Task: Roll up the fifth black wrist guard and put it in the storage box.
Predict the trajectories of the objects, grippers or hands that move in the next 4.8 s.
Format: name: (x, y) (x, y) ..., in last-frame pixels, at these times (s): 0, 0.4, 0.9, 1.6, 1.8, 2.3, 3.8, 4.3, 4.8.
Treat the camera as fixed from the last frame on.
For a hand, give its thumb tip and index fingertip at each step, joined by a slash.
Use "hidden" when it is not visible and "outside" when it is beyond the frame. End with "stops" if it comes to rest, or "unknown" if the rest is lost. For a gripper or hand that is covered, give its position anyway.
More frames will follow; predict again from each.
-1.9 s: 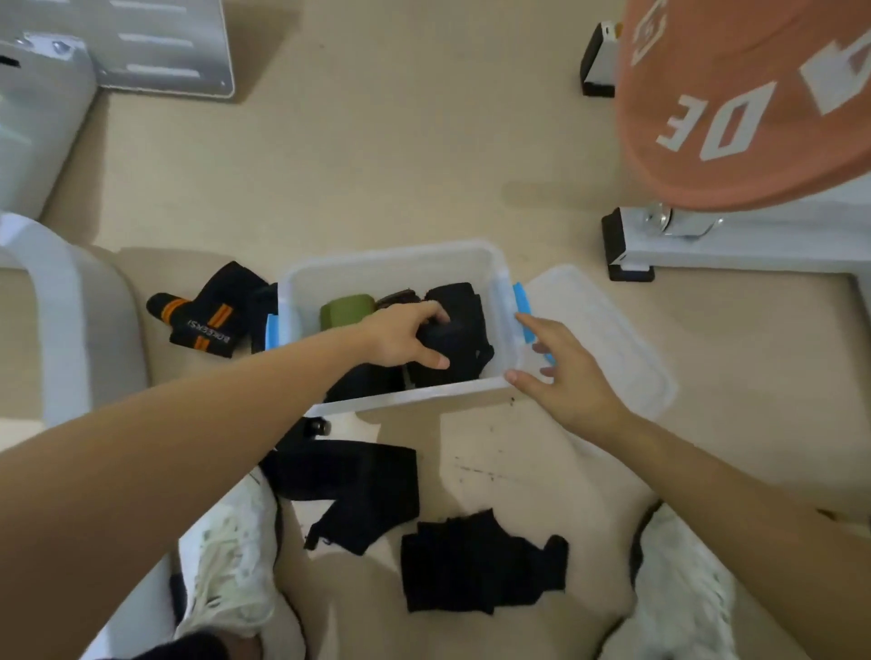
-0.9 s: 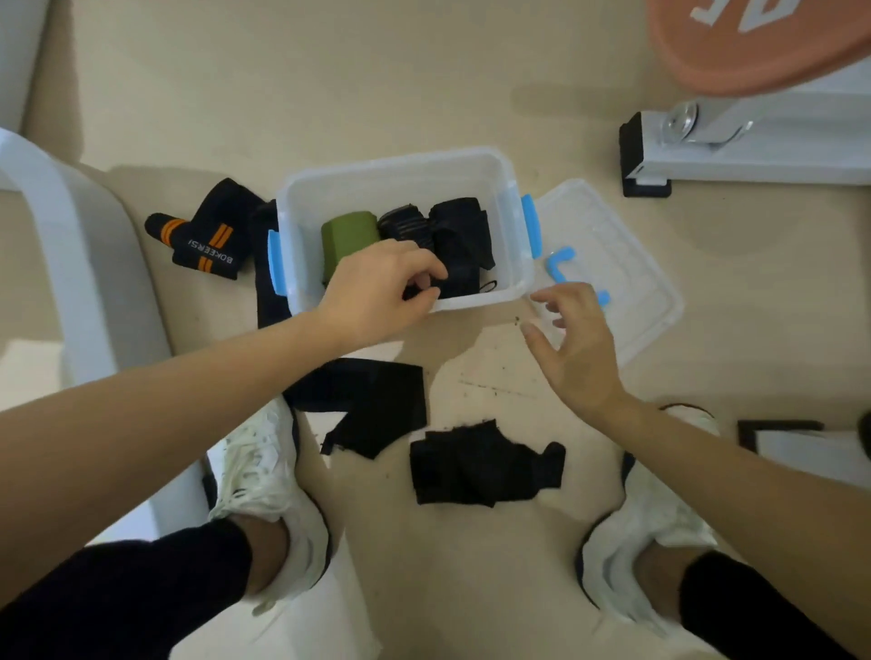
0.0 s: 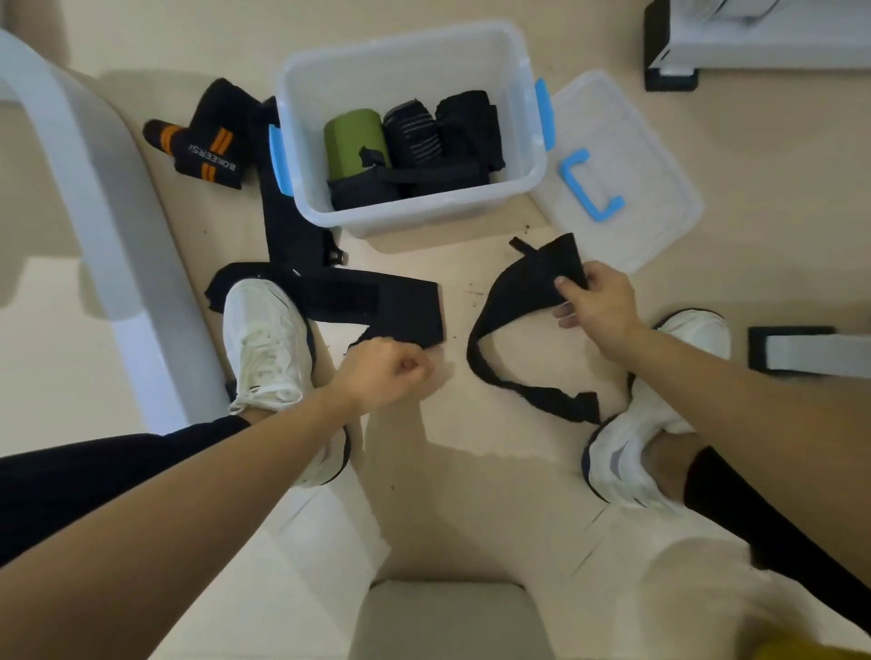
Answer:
black wrist guard with white logo: (510, 302) (524, 287) (519, 306) (554, 300) (551, 301) (559, 300) hidden hidden hidden
black wrist guard with white logo: (361, 299) (346, 299) (364, 313) (443, 330) (450, 326) (443, 333) hidden hidden hidden
left hand: (427, 363)/(431, 364) (410, 336)/(395, 278) (386, 325)/(398, 278) (445, 330)/(459, 281) (380, 327)/(362, 281) (338, 320)/(339, 300) unknown
right hand: (561, 277)/(564, 279) (540, 273)/(555, 241) (532, 303)/(516, 257) (588, 335)/(584, 310) (608, 360)/(619, 320) (615, 315)/(627, 313) unknown

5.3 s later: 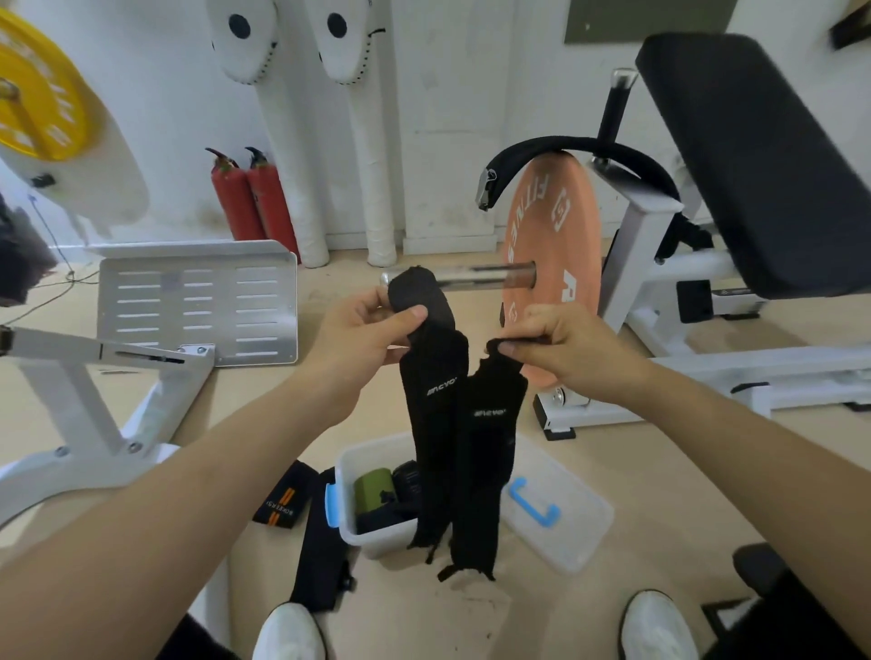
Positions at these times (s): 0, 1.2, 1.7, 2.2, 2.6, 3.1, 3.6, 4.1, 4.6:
black wrist guard with white logo: (485, 456) (449, 424) (498, 427) (467, 419) (485, 418) (474, 421) (483, 411) (466, 410) (478, 351)
black wrist guard with white logo: (433, 401) (440, 434) (491, 431) (462, 423) (481, 422) (470, 424) (478, 415) (463, 413) (465, 364)
left hand: (420, 312)/(421, 305) (446, 303)/(459, 302) (478, 327)/(486, 317) (448, 294)/(442, 296) (466, 316)/(462, 278) (457, 305)/(456, 300) (479, 309)/(475, 293) (464, 300)/(468, 296) (447, 298)/(475, 282)
right hand: (503, 348)/(484, 343) (478, 308)/(475, 288) (481, 304)/(493, 278) (482, 344)/(475, 265) (484, 342)/(476, 309) (481, 350)/(465, 281) (484, 332)/(479, 289) (496, 302)/(517, 289) (482, 315)/(480, 271)

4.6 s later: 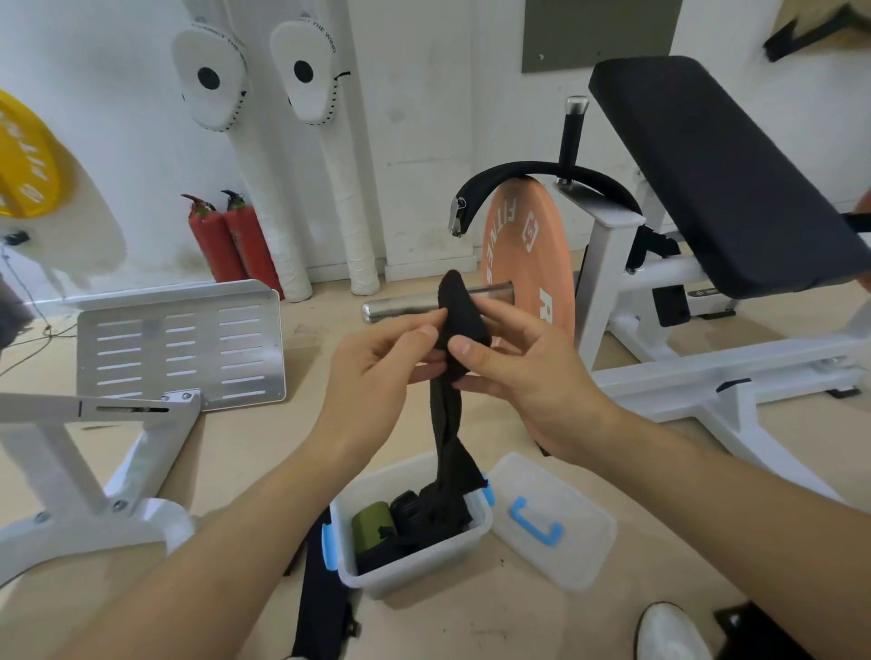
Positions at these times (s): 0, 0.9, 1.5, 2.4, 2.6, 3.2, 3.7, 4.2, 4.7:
black wrist guard with white logo: (456, 381) (443, 440) (469, 465) (462, 444) (470, 448) (463, 423) (466, 412) (460, 395) (459, 398)
black wrist guard with white logo: (445, 395) (440, 444) (467, 470) (467, 450) (477, 455) (467, 427) (471, 419) (462, 399) (461, 402)
left hand: (421, 332)/(447, 314) (431, 344)/(429, 318) (443, 347)/(459, 341) (454, 362)/(441, 321) (439, 326)/(455, 345) (460, 354)/(448, 311) (470, 345)/(446, 310) (453, 327)/(437, 297) (457, 343)/(453, 312)
right hand: (456, 346)/(452, 302) (464, 347)/(460, 308) (473, 368)/(465, 346) (472, 360)/(459, 318) (477, 359)/(465, 324) (497, 312)/(467, 302) (488, 335)/(479, 295) (470, 344)/(462, 292) (472, 334)/(455, 296)

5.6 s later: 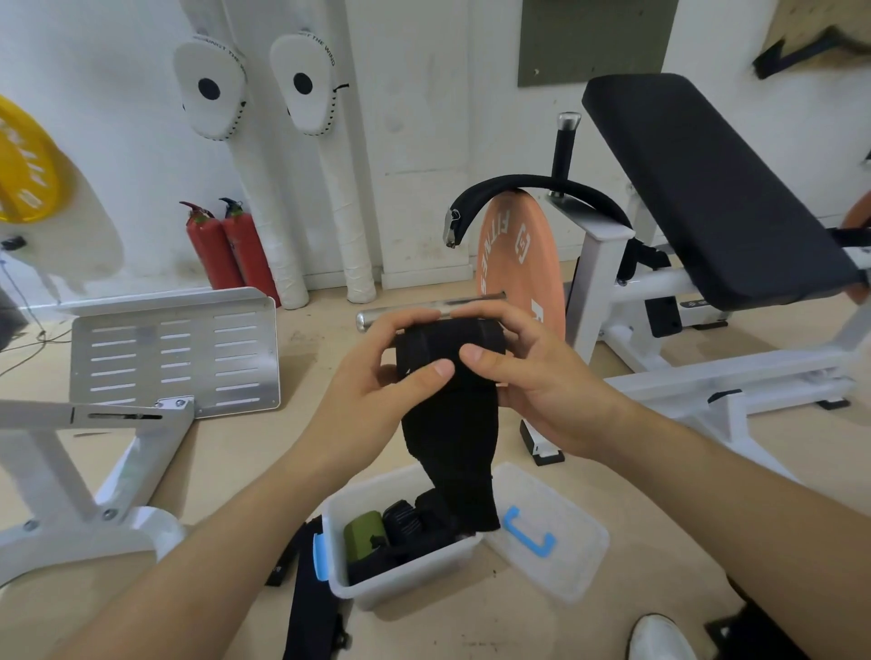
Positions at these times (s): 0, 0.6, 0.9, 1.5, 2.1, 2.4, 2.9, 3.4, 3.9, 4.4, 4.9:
black wrist guard with white logo: (452, 401) (459, 397) (446, 372) (462, 364) (445, 383) (448, 361) (457, 357) (467, 359) (470, 354) (453, 353) (443, 394)
black wrist guard with white logo: (453, 404) (461, 400) (446, 376) (462, 369) (445, 387) (448, 364) (457, 360) (467, 361) (470, 356) (453, 356) (443, 397)
left hand: (447, 362)/(443, 317) (452, 370)/(431, 303) (443, 382)/(428, 320) (450, 375)/(428, 317) (446, 372)/(441, 323) (451, 385)/(438, 315) (452, 369)/(437, 302) (454, 356)/(440, 327) (458, 375)/(436, 305) (451, 383)/(430, 293) (439, 354)/(443, 324)
right hand: (467, 353)/(450, 318) (478, 363)/(467, 313) (475, 362)/(459, 315) (476, 362)/(469, 316) (461, 372)/(449, 308) (473, 360)/(450, 322) (458, 388)/(449, 308) (471, 363)/(469, 307) (479, 343)/(462, 313) (471, 327)/(452, 306) (446, 376)/(440, 336)

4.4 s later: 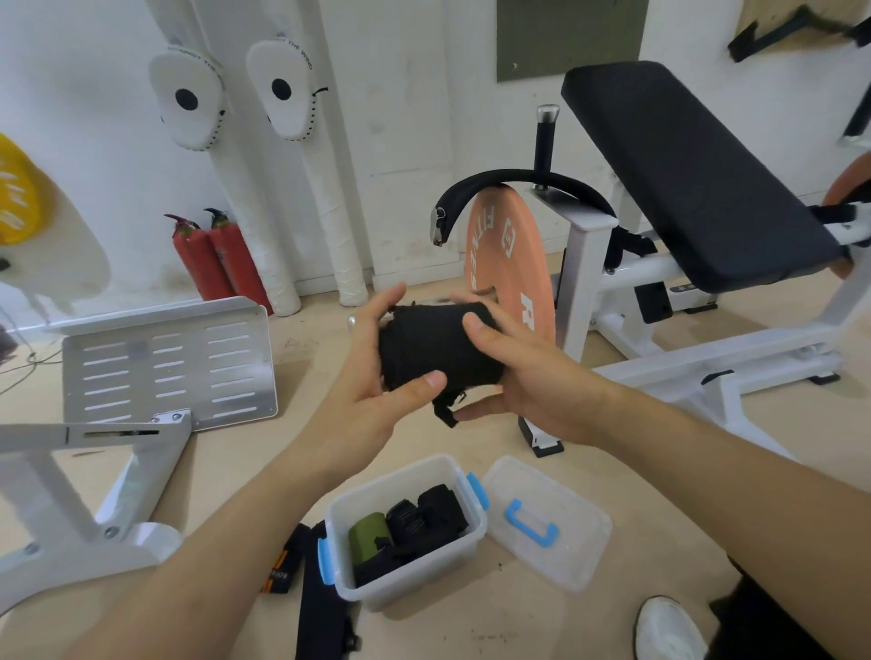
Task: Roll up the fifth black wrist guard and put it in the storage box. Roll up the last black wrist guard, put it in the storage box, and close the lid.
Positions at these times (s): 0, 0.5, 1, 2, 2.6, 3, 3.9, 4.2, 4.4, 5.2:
black wrist guard with white logo: (438, 350) (446, 382) (428, 448) (429, 498) (434, 498) (430, 505) (419, 475) stops
black wrist guard with white logo: (438, 352) (446, 385) (428, 451) (429, 500) (434, 499) (431, 506) (419, 477) stops
plain black wrist strap: (324, 610) (324, 610) (324, 610) (324, 610) (324, 610) (324, 610) (322, 590) (336, 586) (348, 595) (439, 649)
clear storage box with blue latches: (404, 531) (404, 531) (404, 531) (404, 531) (404, 531) (404, 531) (408, 507) (409, 486) (402, 486) (404, 496)
left hand: (442, 380)/(416, 292) (427, 352)/(430, 322) (422, 430)/(434, 425) (426, 491)/(411, 504) (422, 501)/(418, 480) (427, 516)/(419, 493) (330, 624)/(300, 606) (338, 622)/(324, 609) (370, 631)/(363, 630) (296, 587)/(261, 562)
right hand: (458, 323)/(439, 303) (436, 374)/(428, 334) (420, 448)/(403, 390) (471, 513)/(467, 475) (470, 512)/(468, 474) (470, 513)/(468, 475) (416, 551)/(413, 543) (417, 520)/(419, 511) (425, 539)/(424, 524) (465, 574)/(466, 565)

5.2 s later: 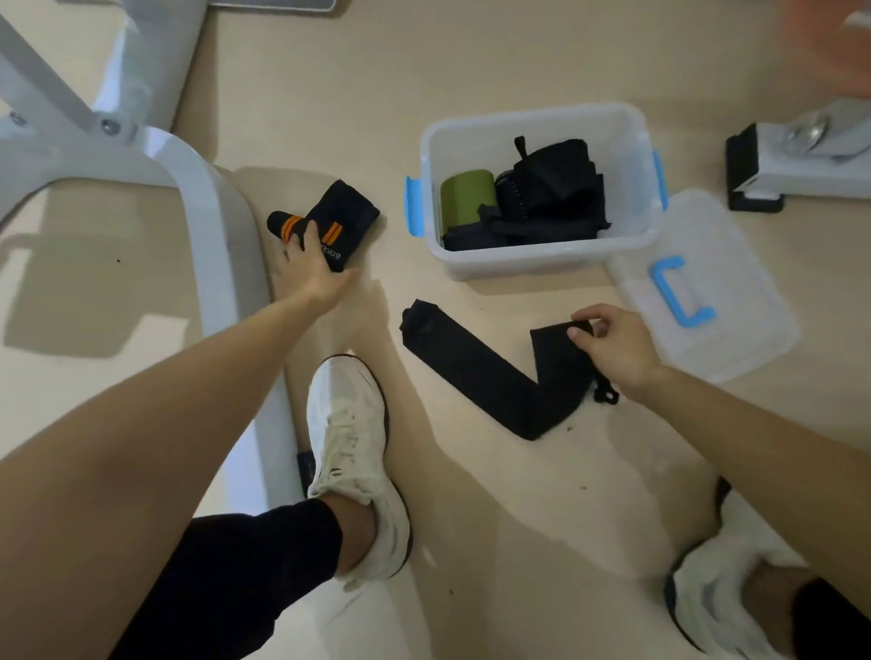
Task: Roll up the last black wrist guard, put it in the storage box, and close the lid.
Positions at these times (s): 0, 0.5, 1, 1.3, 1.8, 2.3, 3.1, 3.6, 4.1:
plain black wrist strap: (510, 388) (510, 381) (514, 386) (544, 406) (588, 404) (768, 534) hidden hidden hidden
black wrist guard with orange stripes: (329, 225) (364, 248) (374, 275) (424, 329) (426, 367) (505, 320) hidden outside outside
left hand: (352, 270)/(310, 227) (378, 305)/(360, 281) (391, 330)/(374, 328) (413, 315)/(402, 288) (450, 353)/(429, 334) (494, 291)/(489, 292) unknown
right hand: (569, 330)/(573, 319) (443, 341)/(445, 302) (463, 335)/(462, 331) (512, 361)/(502, 351) (566, 350)/(570, 349) (691, 369)/(729, 378) unknown

